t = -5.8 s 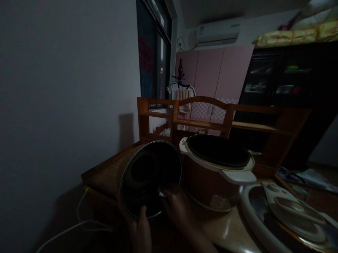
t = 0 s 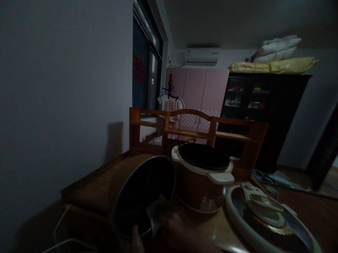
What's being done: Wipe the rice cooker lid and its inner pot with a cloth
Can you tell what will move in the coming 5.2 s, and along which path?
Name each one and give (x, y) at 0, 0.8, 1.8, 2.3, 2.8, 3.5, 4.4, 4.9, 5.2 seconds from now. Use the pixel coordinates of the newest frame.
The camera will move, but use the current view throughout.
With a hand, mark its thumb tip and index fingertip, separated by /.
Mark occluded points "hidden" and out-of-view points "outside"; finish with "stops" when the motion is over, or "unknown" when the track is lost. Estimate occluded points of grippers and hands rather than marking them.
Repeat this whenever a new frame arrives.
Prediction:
dark metal inner pot: (142, 191) (140, 192) (140, 188) (128, 193) (132, 186) (133, 187) (139, 188) stops
white wiping cloth: (156, 212) (163, 197) (146, 213) (127, 217) (126, 214) (129, 217) (145, 208) (142, 210) (145, 209)
right hand: (161, 229)/(151, 216) (164, 216)/(157, 204) (142, 234)/(139, 216) (124, 244)/(119, 225) (120, 239)/(116, 218) (129, 237)/(125, 224) (149, 220)/(148, 221) (145, 222)/(143, 223) (148, 216)/(145, 218)

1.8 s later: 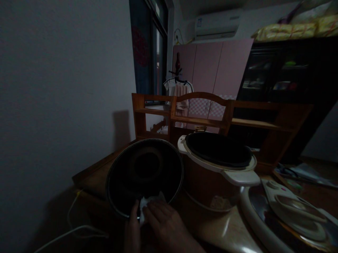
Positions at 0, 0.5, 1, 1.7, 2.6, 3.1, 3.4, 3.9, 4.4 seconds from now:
dark metal inner pot: (145, 179) (131, 184) (135, 176) (137, 178) (143, 179) (145, 181) (145, 178) (136, 178) (130, 178)
white wiping cloth: (149, 206) (129, 209) (128, 206) (132, 209) (149, 200) (147, 202) (149, 201) (146, 199) (143, 200)
left hand: (140, 211)/(140, 205) (119, 219)/(121, 212) (119, 200)/(123, 204) (120, 201)/(126, 200) (129, 201)/(133, 198) (132, 204)/(132, 200) (143, 216)/(139, 208) (134, 204)/(133, 200) (129, 201)/(135, 199)
right hand: (146, 227)/(142, 209) (126, 236)/(121, 217) (123, 230)/(118, 211) (132, 229)/(128, 216) (153, 213)/(152, 214) (150, 214)/(147, 215) (152, 209)/(149, 209) (148, 209)/(146, 209) (145, 211)/(144, 210)

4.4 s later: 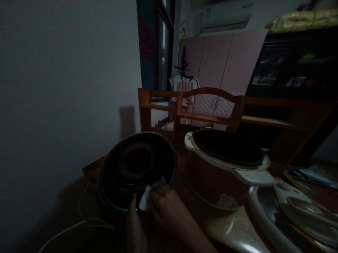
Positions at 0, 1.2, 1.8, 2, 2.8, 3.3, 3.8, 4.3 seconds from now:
dark metal inner pot: (137, 172) (136, 173) (138, 172) (138, 172) (148, 172) (154, 172) stops
white wiping cloth: (149, 194) (148, 194) (146, 196) (144, 196) (153, 193) (160, 189) (153, 197) (173, 174)
right hand: (152, 205)/(151, 204) (148, 207)/(149, 206) (146, 208)/(147, 207) (144, 208)/(145, 207) (154, 202)/(153, 205) (162, 200)/(160, 202) (154, 210)/(153, 210) (173, 183)/(171, 173)

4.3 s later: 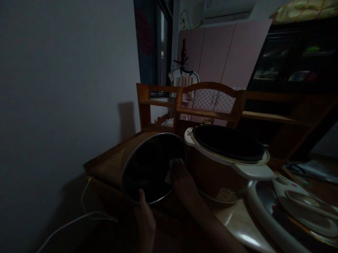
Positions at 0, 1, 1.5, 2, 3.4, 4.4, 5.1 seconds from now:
white wiping cloth: (173, 169) (168, 178) (172, 170) (170, 174) (169, 177) (165, 180) (169, 185)
right hand: (173, 178)/(171, 168) (167, 188)/(167, 186) (169, 178)/(167, 168) (166, 184)/(165, 177) (161, 192)/(149, 186) (163, 189)/(155, 184) (172, 200)/(164, 189)

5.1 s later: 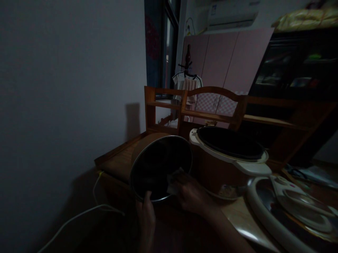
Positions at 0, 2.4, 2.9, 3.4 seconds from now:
dark metal inner pot: (161, 168) (150, 162) (149, 163) (151, 169)
white wiping cloth: (174, 181) (154, 186) (153, 187) (152, 192)
left hand: (148, 188)/(146, 184) (100, 199)/(108, 178) (109, 195)/(105, 184) (137, 189)/(141, 188)
right hand: (178, 194)/(170, 184) (154, 200)/(148, 189) (153, 201)/(147, 189) (153, 208)/(148, 195)

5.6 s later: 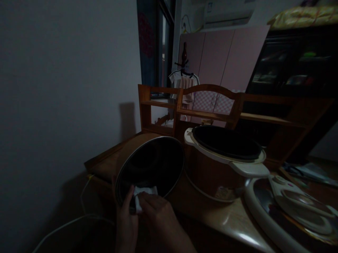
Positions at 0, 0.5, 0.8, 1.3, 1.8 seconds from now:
dark metal inner pot: (149, 172) (145, 172) (145, 174) (144, 175) (132, 175)
white wiping cloth: (143, 195) (155, 189) (161, 183) (156, 189) (142, 195)
left hand: (132, 190)/(132, 185) (129, 190)/(129, 183) (130, 193)/(125, 187) (126, 194)/(122, 189) (122, 198)/(126, 195)
right hand: (141, 215)/(137, 197) (155, 203)/(151, 194) (160, 195)/(158, 194) (156, 203)/(153, 199) (140, 213)/(135, 206)

